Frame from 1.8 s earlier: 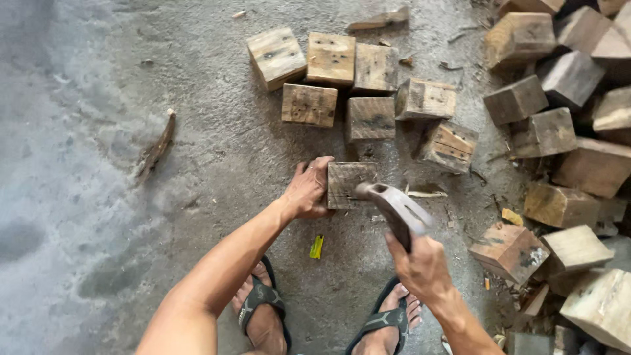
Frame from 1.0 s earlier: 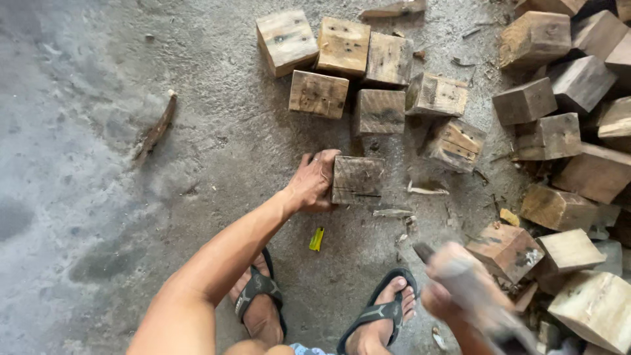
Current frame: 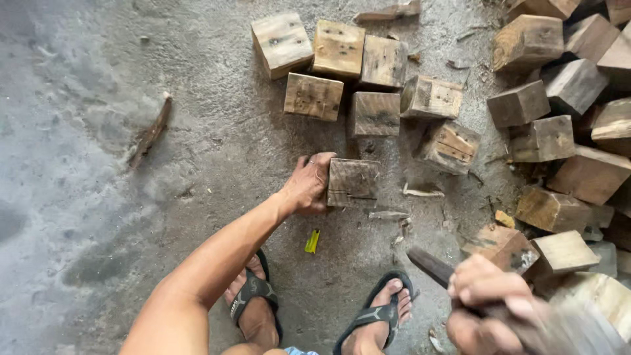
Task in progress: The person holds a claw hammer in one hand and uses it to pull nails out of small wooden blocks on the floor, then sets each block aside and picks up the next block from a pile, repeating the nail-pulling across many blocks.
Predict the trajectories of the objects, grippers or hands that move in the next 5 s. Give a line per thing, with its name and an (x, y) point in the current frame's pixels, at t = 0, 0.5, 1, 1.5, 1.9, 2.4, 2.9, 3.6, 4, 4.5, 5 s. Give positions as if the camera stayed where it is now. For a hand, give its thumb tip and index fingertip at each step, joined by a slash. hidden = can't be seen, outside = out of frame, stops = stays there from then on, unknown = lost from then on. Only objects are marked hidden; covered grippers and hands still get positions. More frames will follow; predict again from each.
claw hammer: (513, 311) (412, 233) (401, 248) (379, 250) (386, 242) (357, 227) (376, 225) (390, 238) (438, 262) (416, 253) (422, 250)
dark cracked wooden block: (352, 183) (352, 188) (334, 179) (334, 165) (320, 191) (317, 194) (317, 184) (324, 189) (342, 174) stops
left hand: (335, 205)/(336, 154) (330, 208)/(336, 157) (310, 198)/(336, 141) (326, 196)/(318, 128) (307, 211)/(324, 149) (303, 214)/(322, 154) (305, 212)/(317, 150) (320, 215)/(306, 159) (336, 206)/(321, 149) (335, 206)/(319, 149) (337, 197)/(329, 141)
right hand: (448, 283)/(443, 275) (399, 246)/(401, 248) (391, 252)/(391, 258) (369, 253)/(370, 255) (372, 250)/(377, 247) (344, 232)/(354, 216) (363, 228)/(367, 226) (377, 243)/(380, 243) (399, 249)/(399, 245) (381, 239)/(385, 231) (394, 248)/(397, 245)

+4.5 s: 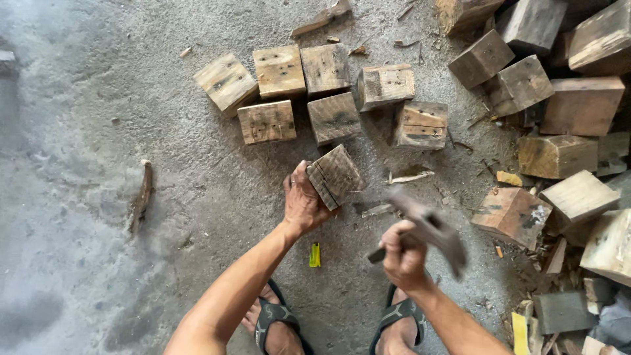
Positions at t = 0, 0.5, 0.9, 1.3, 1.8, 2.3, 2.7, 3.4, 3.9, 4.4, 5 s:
claw hammer: (424, 235) (428, 230) (413, 225) (396, 229) (380, 207) (373, 217) (406, 225) (393, 247) (379, 238) (385, 205) (376, 207)
dark cracked wooden block: (335, 177) (336, 175) (320, 190) (318, 195) (316, 195) (315, 194) (319, 183) (330, 198) (333, 215) (306, 200) (307, 201)
left hand: (340, 209)/(305, 161) (338, 201)/(310, 151) (311, 210)/(300, 154) (318, 215)/(304, 169) (320, 219)/(302, 167) (320, 218)/(300, 164) (321, 216)/(294, 166) (309, 222)/(317, 177) (320, 240)/(316, 201) (306, 223)/(306, 175) (309, 223)/(309, 178)
right hand: (386, 230)/(389, 221) (400, 237)/(403, 232) (398, 237)/(405, 236) (384, 241)/(391, 234) (372, 217)/(377, 209) (365, 222)/(371, 216) (394, 230)/(396, 232) (382, 255)/(384, 251) (370, 242)/(373, 238) (372, 227)/(380, 209) (364, 226)/(358, 215)

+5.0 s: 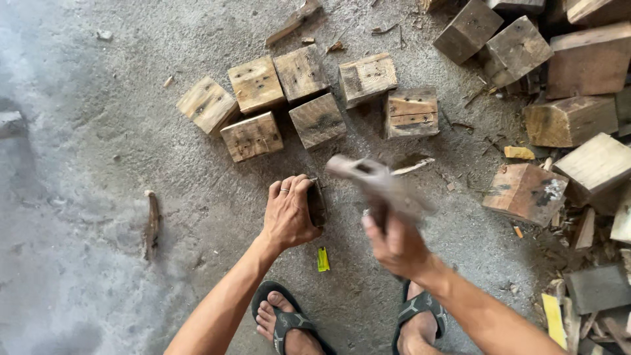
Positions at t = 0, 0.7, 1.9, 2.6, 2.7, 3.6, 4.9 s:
claw hammer: (380, 200) (360, 219) (433, 202) (421, 198) (436, 191) (544, 277) (444, 196)
dark cracked wooden block: (312, 203) (312, 202) (317, 196) (329, 189) (341, 182) (349, 180) (355, 180)
left hand: (318, 224)/(310, 180) (319, 224)/(310, 178) (323, 220)/(289, 177) (339, 209)/(306, 168) (348, 202)/(319, 159) (356, 203)/(331, 160) (358, 206)/(333, 158)
right hand: (370, 221)/(363, 211) (357, 228)/(360, 212) (432, 201)/(418, 206) (407, 208)/(405, 203) (419, 208)/(420, 198) (471, 259)/(478, 253) (434, 215)/(432, 214)

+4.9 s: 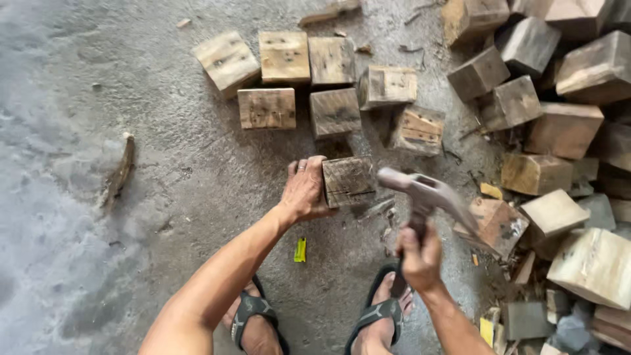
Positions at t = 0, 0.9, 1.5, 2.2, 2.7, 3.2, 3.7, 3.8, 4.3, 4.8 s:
claw hammer: (420, 217) (520, 262) (409, 211) (392, 243) (391, 238) (392, 234) (385, 237) stops
dark cracked wooden block: (348, 181) (346, 179) (331, 164) (317, 189) (316, 176) (359, 156) stops
pale wooden block with nails: (266, 108) (266, 108) (266, 108) (266, 108) (266, 108) (266, 108) (291, 152) (291, 161) (279, 164) (277, 154)
left hand: (334, 210)/(324, 157) (333, 206)/(321, 151) (322, 187)/(306, 139) (285, 176)/(326, 198) (316, 208)/(290, 160) (294, 154)/(320, 120) (270, 172)/(280, 109) (266, 182)/(283, 116) (269, 159)/(254, 154) (260, 181)/(252, 118)
right hand: (408, 233)/(405, 232) (479, 264)/(465, 247) (398, 223)/(398, 229) (383, 242)/(385, 248) (382, 239)/(385, 247) (382, 238)/(382, 244) (376, 239)/(377, 244) stops

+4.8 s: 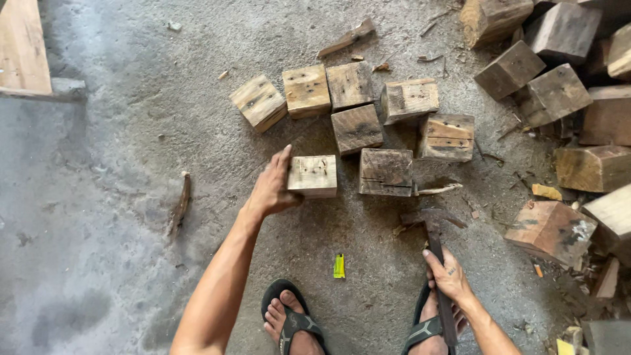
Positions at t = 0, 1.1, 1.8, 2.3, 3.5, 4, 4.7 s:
claw hammer: (436, 248) (434, 247) (472, 189) (433, 159) (414, 126) (427, 123) (418, 128)
pale wooden block with nails: (313, 176) (326, 145) (346, 135) (354, 131) (366, 128) (366, 128) (376, 127)
left hand: (299, 203)/(287, 146) (323, 173)/(302, 129) (350, 162)/(319, 122) (353, 156)/(325, 116) (364, 154)/(336, 118) (364, 156)/(337, 118) (365, 157)/(345, 119)
right hand: (425, 252)/(427, 257) (423, 252)/(425, 255) (463, 224)/(467, 212) (424, 169)/(434, 154) (423, 140)/(429, 125) (424, 149)/(429, 140) (432, 145)/(443, 134)

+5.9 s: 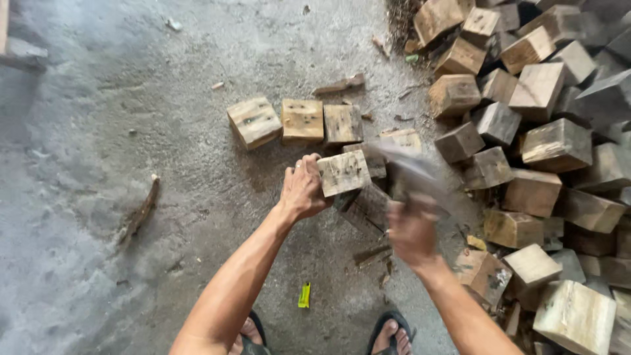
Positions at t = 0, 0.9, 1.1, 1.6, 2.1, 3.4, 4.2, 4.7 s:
claw hammer: (409, 187) (410, 233) (403, 245) (416, 245) (386, 221) (397, 249) (536, 289) (453, 230)
pale wooden block with nails: (343, 174) (322, 189) (322, 192) (322, 190) (329, 188) (326, 184) (333, 192) (339, 189)
left hand: (328, 196)/(315, 158) (316, 204)/(314, 173) (323, 212)/(329, 189) (317, 216)/(331, 199) (324, 207)/(335, 190) (326, 207)/(309, 165) (332, 220)/(342, 200) (339, 215)/(348, 197)
right hand: (399, 208)/(411, 201) (395, 248)/(401, 246) (390, 260)/(395, 257) (399, 266)/(407, 261) (384, 239)/(394, 225) (388, 262)/(400, 253) (449, 278)/(452, 271) (430, 255)/(443, 242)

